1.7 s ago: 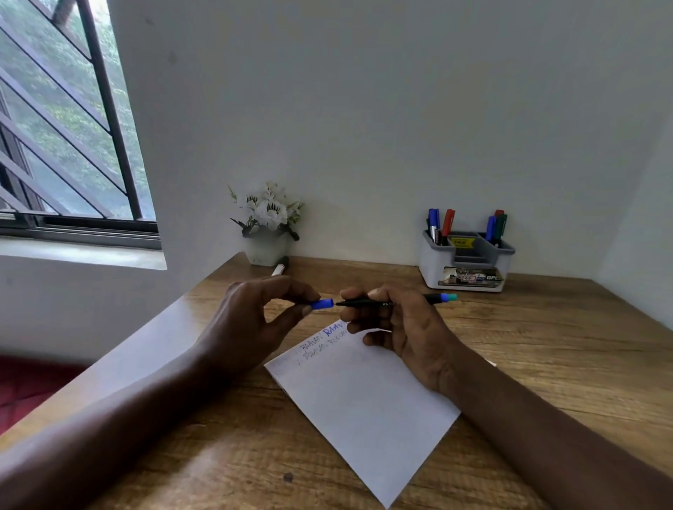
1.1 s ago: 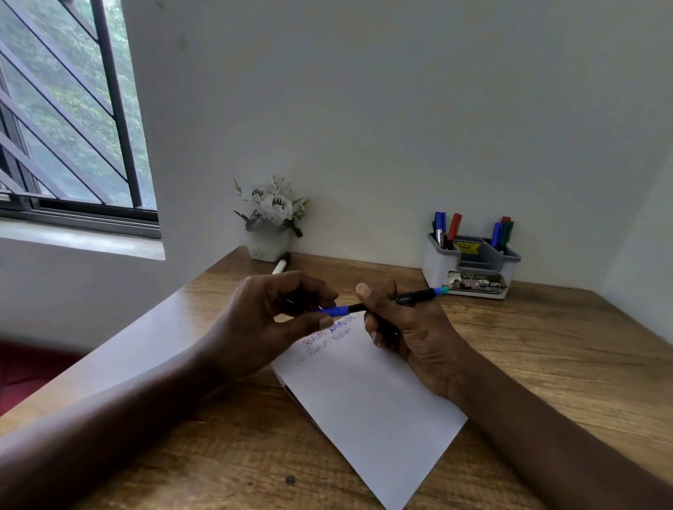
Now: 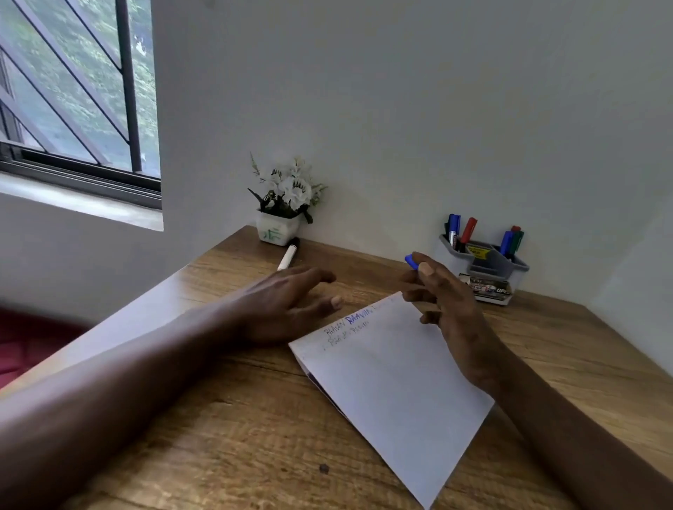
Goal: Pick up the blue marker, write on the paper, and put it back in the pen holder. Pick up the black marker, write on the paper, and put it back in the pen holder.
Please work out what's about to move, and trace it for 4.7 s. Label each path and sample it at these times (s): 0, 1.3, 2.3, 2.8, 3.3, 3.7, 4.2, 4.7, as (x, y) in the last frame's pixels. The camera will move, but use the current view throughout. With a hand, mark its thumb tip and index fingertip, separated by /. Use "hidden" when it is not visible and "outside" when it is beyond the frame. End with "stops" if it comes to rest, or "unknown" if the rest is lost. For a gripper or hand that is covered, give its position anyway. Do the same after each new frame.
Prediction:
blue marker with black barrel: (416, 267) (515, 249) stops
blue marker cap: (411, 262) (519, 241) stops
black marker with white barrel: (288, 256) (288, 256) (289, 258) (332, 227) (381, 283) (386, 287) stops
black marker cap: (293, 243) (293, 243) hidden hidden (334, 292) (339, 295) (342, 292) (320, 293)
left hand: (344, 299)/(336, 279) (338, 316)/(341, 292) (343, 325)/(339, 289) (341, 323)/(338, 286) (345, 298)/(359, 265) (347, 296)/(357, 286) (350, 295)/(364, 286) (339, 297)/(359, 282)
right hand: (421, 265)/(409, 254) (518, 252)/(532, 229) (321, 254)/(287, 238) (328, 235)/(331, 227) (367, 273)/(356, 284) (364, 276)/(358, 288) (368, 271)/(360, 285) (376, 271)/(363, 285)

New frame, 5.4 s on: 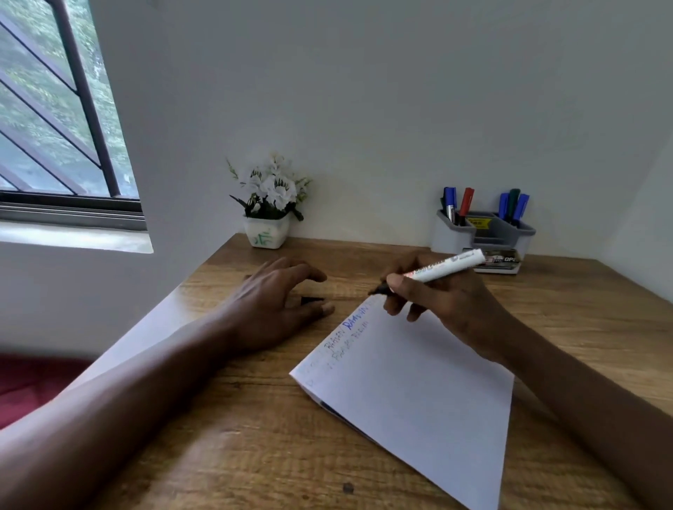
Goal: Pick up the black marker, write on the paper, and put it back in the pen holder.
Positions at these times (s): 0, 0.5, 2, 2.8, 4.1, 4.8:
black marker with white barrel: (429, 272) (419, 298) (403, 293) (403, 291) (412, 283) (426, 277)
left hand: (335, 303)/(327, 280) (339, 319)/(313, 276) (342, 317)/(314, 278) stops
right hand: (396, 274)/(386, 281) (376, 293)/(363, 292) (365, 314)/(379, 321) (365, 310)/(375, 314) (371, 295)/(388, 308) (386, 283)/(388, 292)

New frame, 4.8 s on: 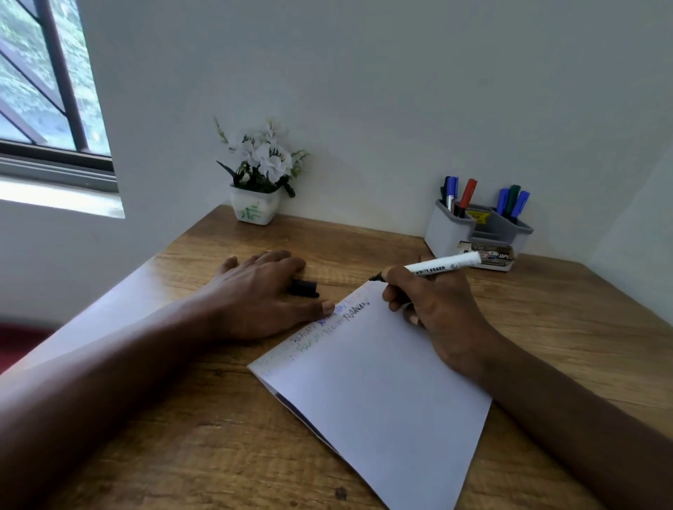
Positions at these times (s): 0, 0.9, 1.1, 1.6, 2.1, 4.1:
black marker with white barrel: (427, 268) (389, 283) (391, 281) (393, 278) (392, 269) (518, 214)
black marker cap: (303, 288) (310, 275) (313, 274) (331, 279) (333, 271) (522, 196)
left hand: (335, 299)/(309, 259) (315, 280)/(332, 264) (316, 279)/(334, 263) (325, 281)/(345, 270) (321, 275)/(325, 281) (333, 297)/(325, 269)
right hand: (385, 271)/(385, 281) (368, 277)/(367, 277) (370, 275)/(366, 278) (381, 274)/(369, 275) (382, 265)/(367, 271) (525, 219)/(513, 213)

